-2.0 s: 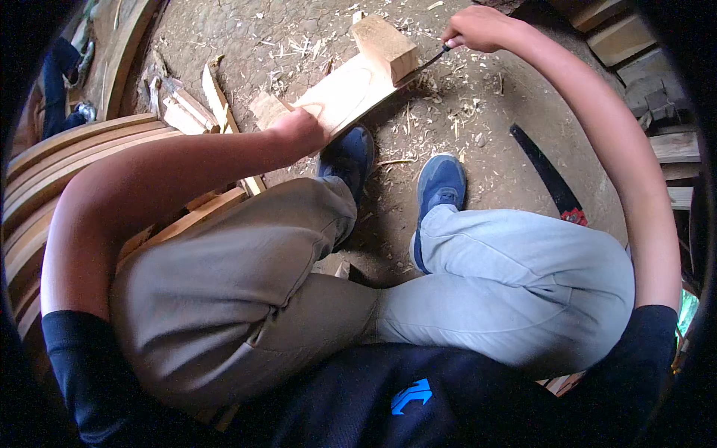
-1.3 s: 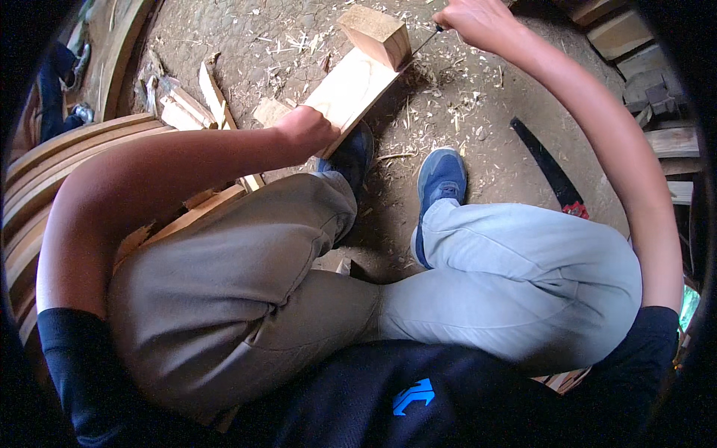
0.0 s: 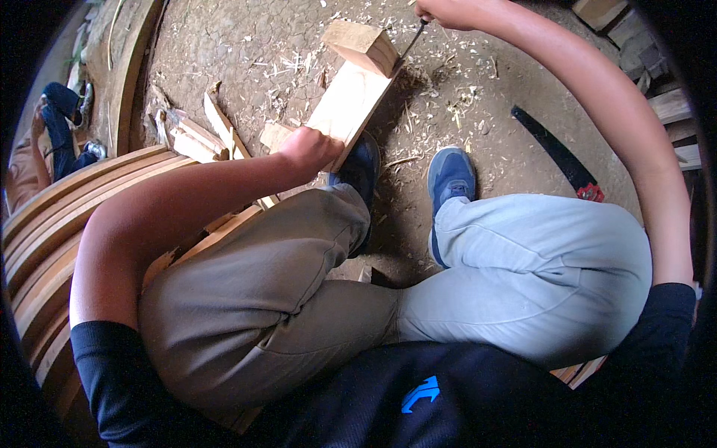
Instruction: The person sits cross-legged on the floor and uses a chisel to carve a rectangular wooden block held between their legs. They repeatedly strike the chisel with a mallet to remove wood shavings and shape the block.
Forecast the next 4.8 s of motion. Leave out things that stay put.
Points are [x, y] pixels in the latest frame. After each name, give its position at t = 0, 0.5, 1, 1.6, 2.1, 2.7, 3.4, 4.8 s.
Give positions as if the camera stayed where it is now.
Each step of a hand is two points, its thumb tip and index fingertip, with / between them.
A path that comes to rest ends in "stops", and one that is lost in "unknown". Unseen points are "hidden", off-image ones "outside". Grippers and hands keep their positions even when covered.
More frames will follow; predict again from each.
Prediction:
curved knife with black handle: [417, 35] [415, 36] [419, 44] [413, 37] [433, 38] [420, 43] [418, 40] [411, 40]
right hand: [432, 11]/[441, 8] [421, 14]/[427, 12] [423, 23]/[428, 23] [418, 15]/[416, 10] [455, 32]/[451, 25] [446, 29]/[440, 26] [433, 23]/[433, 21] [419, 25]/[421, 14]

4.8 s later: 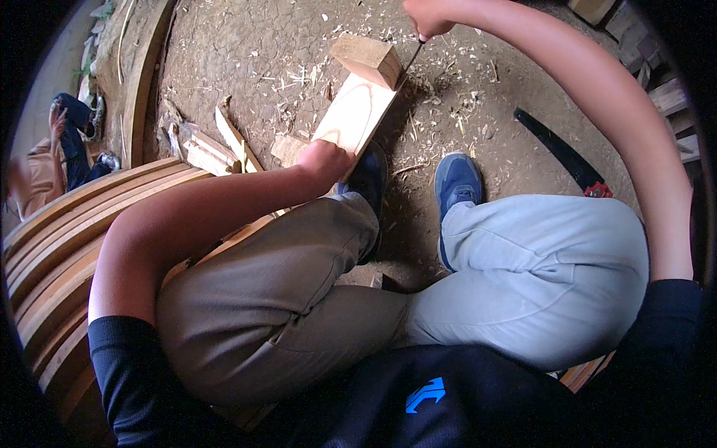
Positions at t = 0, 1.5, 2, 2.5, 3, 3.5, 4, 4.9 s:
wooden board with two end blocks: [355, 110] [368, 99] [383, 136] [382, 145] stops
curved knife with black handle: [418, 49] [456, 7] [461, 48] [443, 83] [470, 70] [436, 92] [442, 75] [444, 85]
left hand: [333, 170]/[337, 162] [349, 159]/[352, 110] [347, 209]/[366, 160] [348, 228]/[370, 186] stops
right hand: [424, 34]/[426, 23] [475, 10]/[491, 14] [470, 47]/[491, 52] [465, 87]/[477, 85] [480, 81]/[491, 80] [463, 98]/[470, 91] [463, 85]/[472, 85] [463, 96]/[473, 97]

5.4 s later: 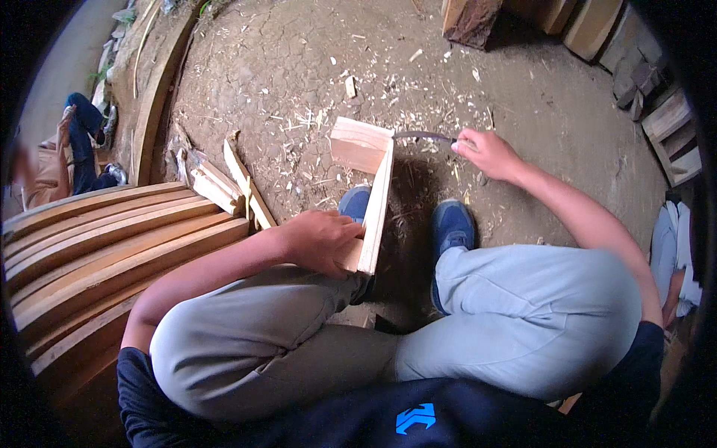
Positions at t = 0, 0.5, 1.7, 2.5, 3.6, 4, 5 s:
wooden board with two end blocks: [378, 195] [376, 192] [363, 193] [361, 198] [362, 199] [356, 178] [425, 215]
curved knife with black handle: [437, 137] [437, 141] [410, 157] [408, 144] [432, 148] [434, 101] [452, 179]
left hand: [342, 271]/[358, 234] [341, 274]/[356, 236] [359, 263]/[347, 205] [349, 276]/[332, 229] [348, 263]/[331, 218] [348, 233]/[317, 190] [438, 275]/[408, 240]
right hand: [454, 147]/[463, 146] [456, 150]/[463, 145] [434, 164]/[448, 164] [427, 153]/[440, 155] [439, 145]/[451, 160] [446, 108]/[456, 129] [472, 175]/[495, 195]

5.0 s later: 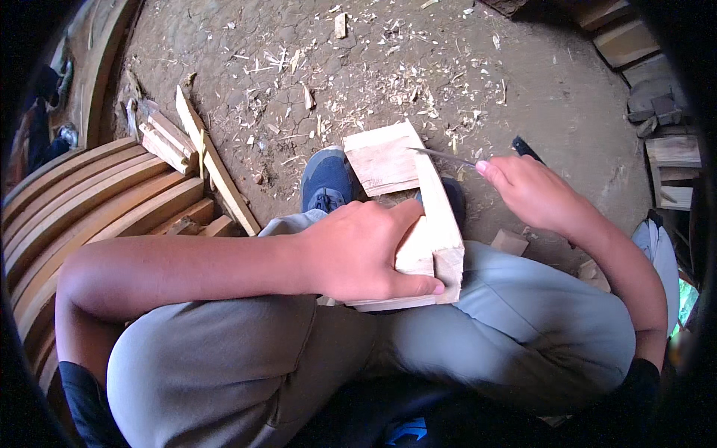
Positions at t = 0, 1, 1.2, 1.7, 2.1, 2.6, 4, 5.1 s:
curved knife with black handle: [455, 159] [446, 154] [451, 157] [448, 148] [451, 156] [464, 131] [462, 138] [464, 121]
left hand: [434, 289]/[399, 237] [412, 304]/[394, 250] [411, 304]/[396, 250] [410, 306]/[401, 249] [411, 308]/[408, 249] [409, 308]/[403, 252] [420, 312]/[408, 261] [419, 311]/[405, 261]
right hand: [483, 162]/[502, 187] [467, 160]/[487, 182] [473, 164]/[487, 185] [465, 150]/[486, 176] [471, 163]/[487, 186] [481, 137]/[502, 159] [482, 134]/[498, 141] [488, 126]/[499, 132]

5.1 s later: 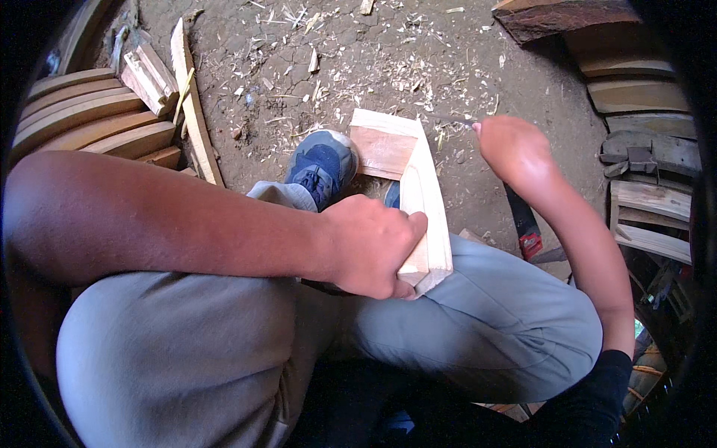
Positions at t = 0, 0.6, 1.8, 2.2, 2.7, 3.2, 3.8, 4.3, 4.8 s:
wooden board with two end blocks: [418, 195] [421, 197] [420, 208] [422, 208] [420, 209] [420, 207] [426, 199] [414, 192] [414, 193]
curved knife with black handle: [462, 122] [445, 124] [449, 139] [446, 131] [443, 136] [450, 124] [477, 151] [457, 141] [463, 132]
right hand: [484, 132]/[490, 140] [484, 157]/[477, 151] [466, 149]/[477, 166] [462, 144]/[468, 153] [469, 159]/[464, 160] [464, 141]/[469, 149] [491, 155]/[512, 166] [478, 147]/[503, 154] [486, 140]/[509, 149]

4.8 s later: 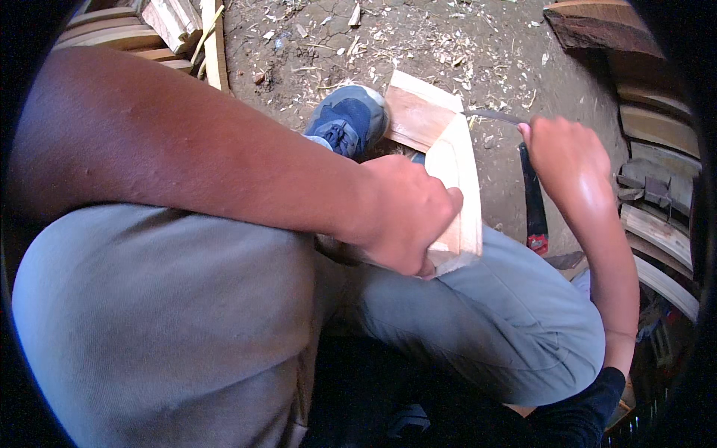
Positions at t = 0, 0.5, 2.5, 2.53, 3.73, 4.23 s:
curved knife with black handle: [503, 116] [496, 110] [494, 103] [500, 105] [480, 100] [483, 104]
right hand: [526, 129]/[545, 144] [520, 123]/[535, 134] [527, 118]/[528, 123] [531, 119]/[532, 124] [520, 128]/[517, 120] [521, 142]/[513, 135]

